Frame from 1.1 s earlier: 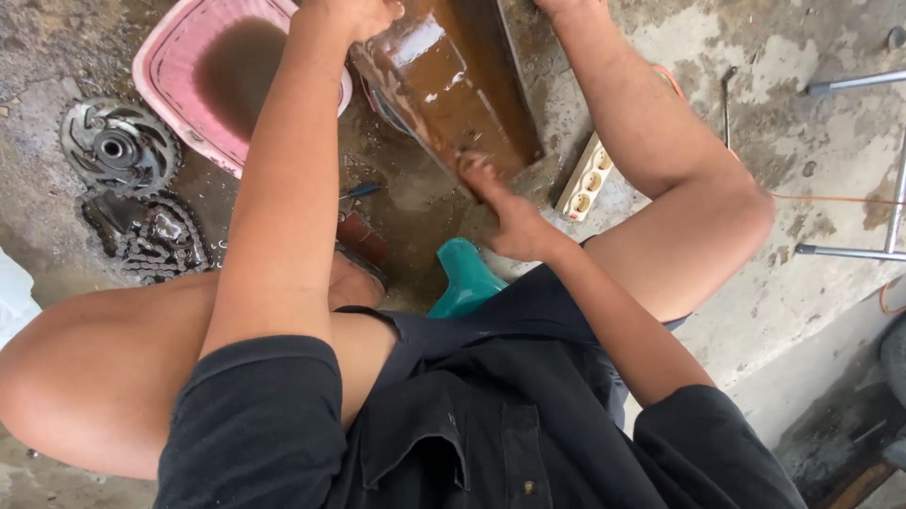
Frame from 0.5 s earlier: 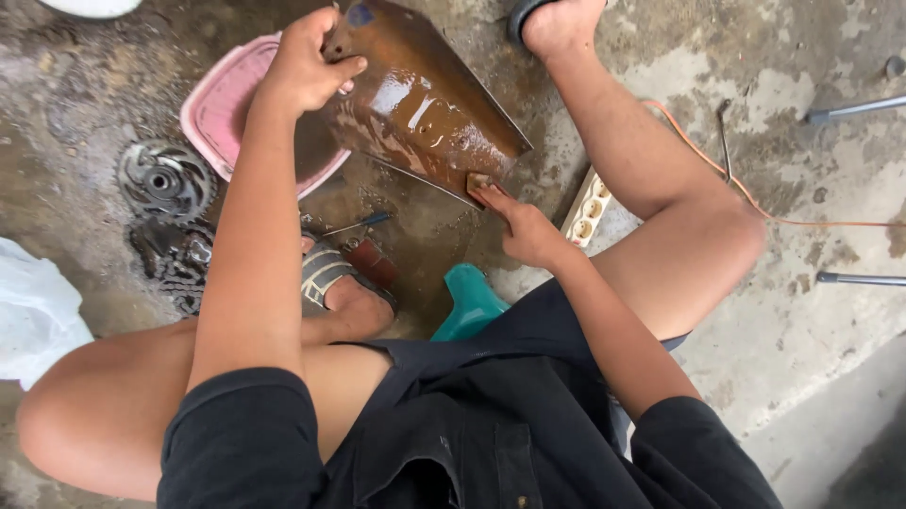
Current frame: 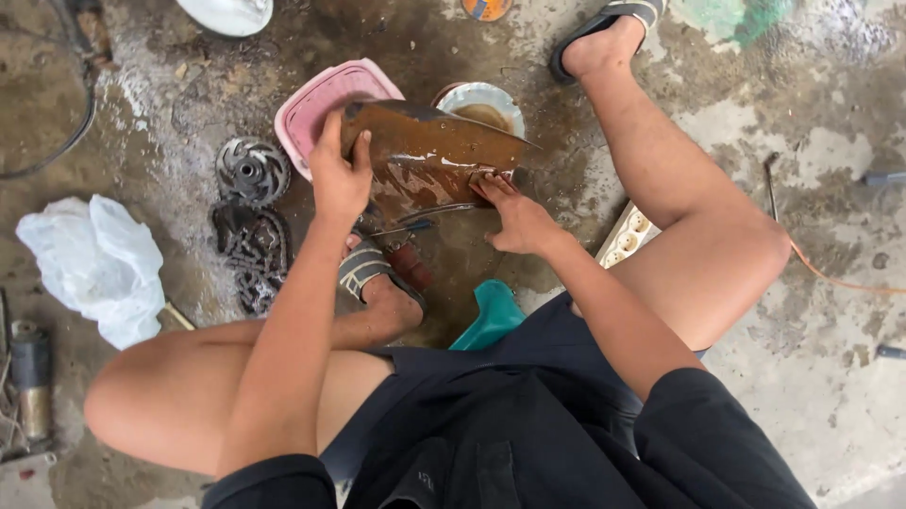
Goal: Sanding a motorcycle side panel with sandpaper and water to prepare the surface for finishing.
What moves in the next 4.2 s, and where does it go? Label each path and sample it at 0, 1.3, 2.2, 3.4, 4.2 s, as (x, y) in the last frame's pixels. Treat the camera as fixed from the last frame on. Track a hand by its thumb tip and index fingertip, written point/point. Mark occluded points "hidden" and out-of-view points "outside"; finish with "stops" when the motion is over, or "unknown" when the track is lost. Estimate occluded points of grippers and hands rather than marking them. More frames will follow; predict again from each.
curved brown and dark blue motorcycle side panel: (429, 156) (454, 138) (452, 138) (457, 139) (459, 139)
small piece of wet sandpaper: (488, 180) (496, 124) hidden hidden hidden
left hand: (362, 127)/(349, 102) (398, 170)/(403, 158) (395, 184)/(388, 207) (396, 178)/(401, 198) (402, 180)/(398, 200)
right hand: (487, 235)/(480, 176) (444, 174)/(471, 140) (447, 157)/(469, 137) (459, 180)/(477, 152) (421, 204)/(427, 177)

